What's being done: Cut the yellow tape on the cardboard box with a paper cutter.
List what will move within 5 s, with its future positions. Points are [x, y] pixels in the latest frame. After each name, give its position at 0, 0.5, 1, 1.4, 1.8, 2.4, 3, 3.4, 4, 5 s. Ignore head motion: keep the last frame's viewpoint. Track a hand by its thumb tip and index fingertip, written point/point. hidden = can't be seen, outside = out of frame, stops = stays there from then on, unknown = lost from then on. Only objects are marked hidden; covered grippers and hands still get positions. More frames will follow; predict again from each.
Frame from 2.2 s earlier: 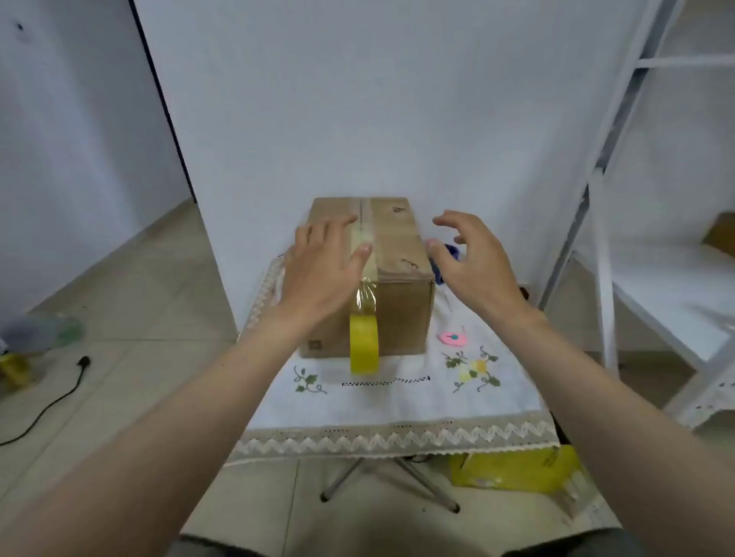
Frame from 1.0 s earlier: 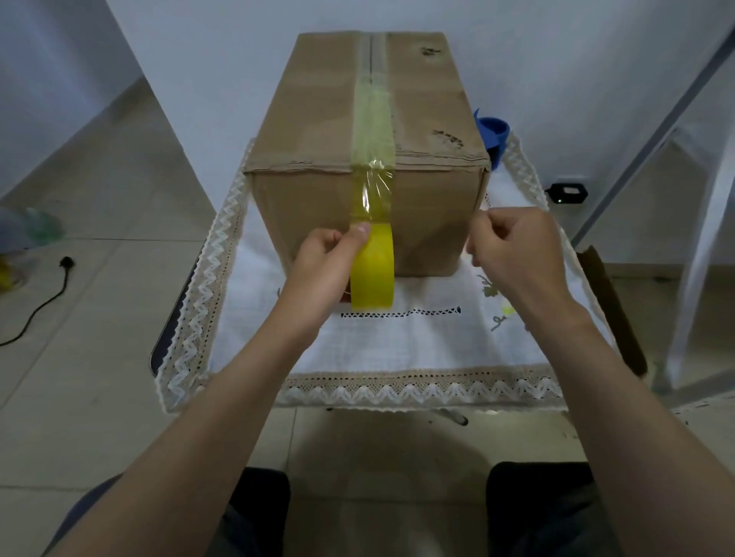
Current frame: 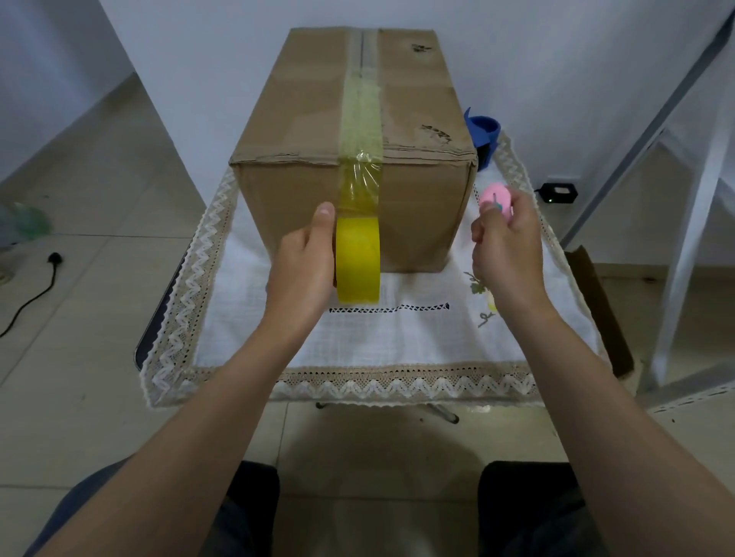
small pink paper cutter: [495, 201] [445, 208] [425, 211] [414, 208] [400, 210] [389, 215] [369, 220] stops
left hand: [327, 199]/[335, 259] [340, 204]/[333, 236] [354, 228]/[374, 246] [357, 210]/[376, 241] [355, 214]/[368, 238] [356, 222]/[368, 251] [351, 230]/[374, 261] [349, 245]/[375, 261] stops
right hand: [491, 201]/[486, 195] [441, 206]/[429, 201] [412, 207]/[409, 210] [401, 208]/[398, 203] [389, 210]/[387, 203] [375, 217]/[372, 212] [355, 224]/[365, 222] [348, 223]/[353, 220] [343, 221]/[356, 221] [350, 221]/[358, 223]

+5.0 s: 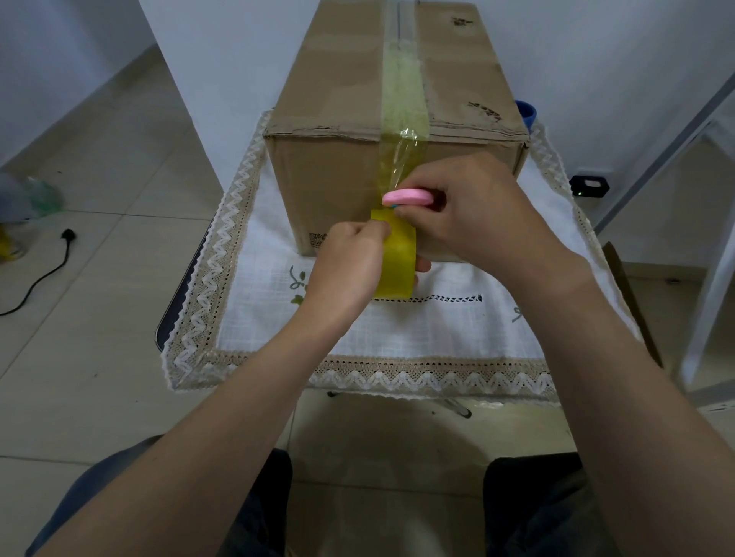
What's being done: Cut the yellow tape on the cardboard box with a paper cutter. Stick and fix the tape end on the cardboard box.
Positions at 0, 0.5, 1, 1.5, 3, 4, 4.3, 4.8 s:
yellow tape roll: [396, 256] [395, 256] [395, 256] [393, 256] [402, 275] [529, 251] [550, 229] [533, 245]
small pink paper cutter: [408, 198] [415, 200] [415, 198] [426, 200] [457, 200] [501, 257] [513, 272] [513, 272]
left hand: [384, 227]/[412, 248] [385, 225]/[424, 255] [383, 226]/[411, 247] [380, 223]/[406, 242] [396, 240]/[407, 253] [515, 237]/[515, 269] [481, 211]/[498, 239] [442, 205]/[445, 239]
right hand: [391, 203]/[396, 206] [397, 204]/[397, 204] [396, 198]/[404, 207] [406, 203]/[405, 202] [441, 200]/[448, 212] [510, 215]/[509, 235] [540, 217]/[569, 231] [515, 209]/[529, 206]

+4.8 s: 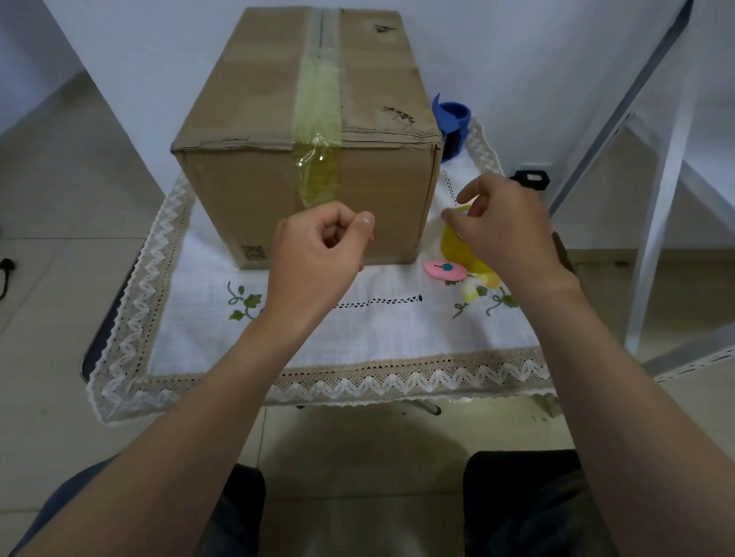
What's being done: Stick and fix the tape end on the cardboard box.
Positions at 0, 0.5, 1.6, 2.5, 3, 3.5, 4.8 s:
left hand: [362, 210]/[367, 243] [297, 202]/[315, 227] [306, 208]/[315, 208] [300, 190]/[303, 203] [309, 198]/[301, 211] [320, 214]/[333, 213] [313, 213]/[317, 221]
right hand: [444, 208]/[458, 205] [351, 205]/[348, 230] [326, 213]/[311, 214] [353, 171]/[338, 206] [330, 204]/[332, 223] stops

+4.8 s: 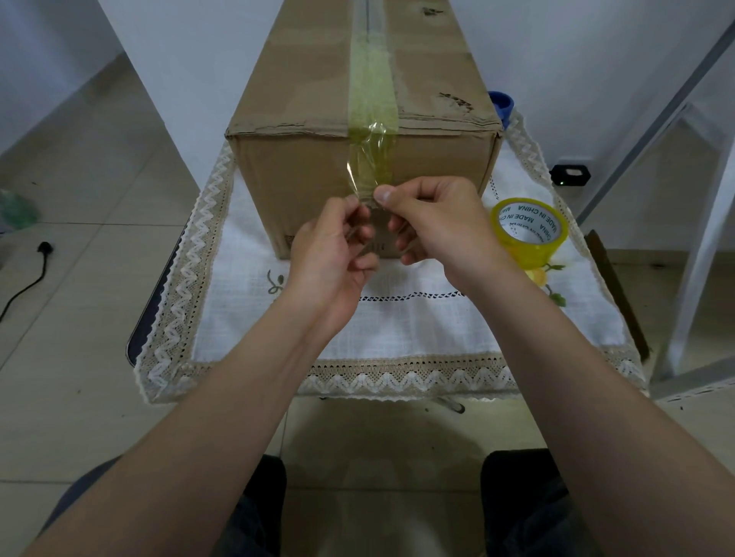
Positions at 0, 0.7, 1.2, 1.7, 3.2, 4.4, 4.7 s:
left hand: [360, 203]/[366, 211] [362, 200]/[367, 202] [360, 210]/[367, 207] [361, 203]/[345, 195] [367, 197]/[362, 198] stops
right hand: [379, 191]/[384, 212] [379, 192]/[382, 210] [378, 193]/[381, 212] [378, 193]/[383, 213] [409, 147]/[424, 185] [336, 170]/[392, 128] [353, 131]/[392, 128]

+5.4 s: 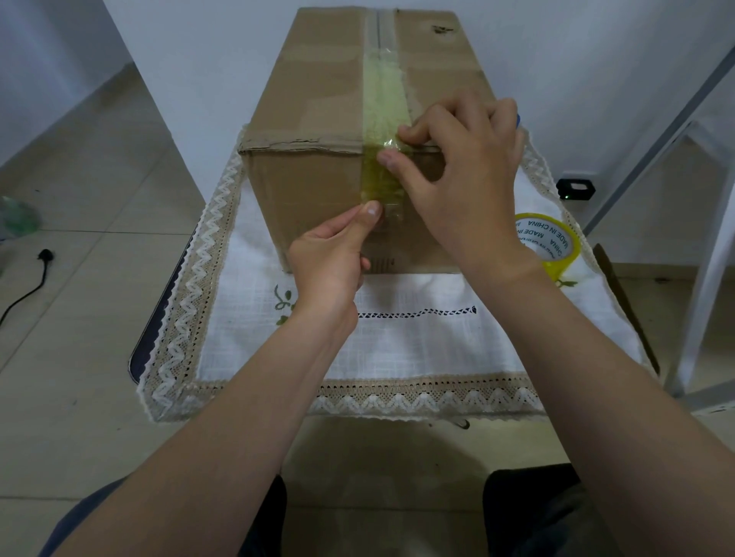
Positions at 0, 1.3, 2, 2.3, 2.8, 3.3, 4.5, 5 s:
left hand: [378, 205]/[371, 206] [377, 206]/[369, 205] [377, 154]/[353, 139] [391, 151]/[376, 125] [390, 191]/[373, 125] [379, 213]/[371, 129] [383, 137]/[373, 135] [376, 168]/[372, 128]
right hand: [381, 149]/[408, 146] [403, 180]/[412, 144] [397, 140]/[413, 148] [399, 139]/[417, 146] [394, 185]/[415, 139] [389, 222]/[415, 138] [399, 136]/[421, 148] [387, 150]/[418, 149]

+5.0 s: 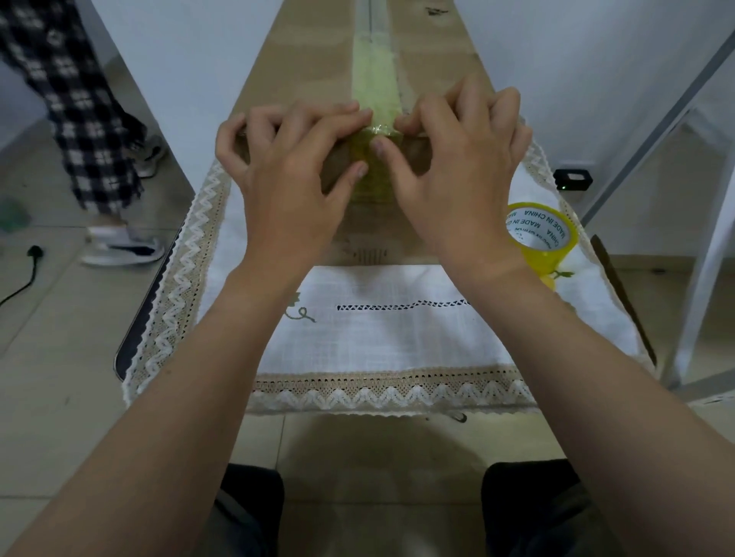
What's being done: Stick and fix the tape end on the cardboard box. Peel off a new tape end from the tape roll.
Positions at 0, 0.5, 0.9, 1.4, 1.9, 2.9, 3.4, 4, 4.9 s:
yellow tape roll: [539, 235] [539, 235] [539, 235] [539, 235] [539, 235] [539, 235] [539, 235] [536, 238] [427, 264]
left hand: [366, 155]/[361, 113] [376, 132]/[367, 111] [377, 151]/[364, 122] [391, 165]/[365, 119] [369, 174]/[364, 108] [360, 197]/[353, 106] [356, 202]/[349, 111] [437, 226]/[413, 238] [441, 256]/[443, 267]
right hand: [378, 136]/[410, 135] [396, 133]/[401, 134] [351, 136]/[406, 132] [365, 148]/[408, 135] [401, 156]/[413, 130] [384, 201]/[416, 127] [433, 213]/[428, 137] [540, 248]/[529, 227] [456, 251]/[462, 238]

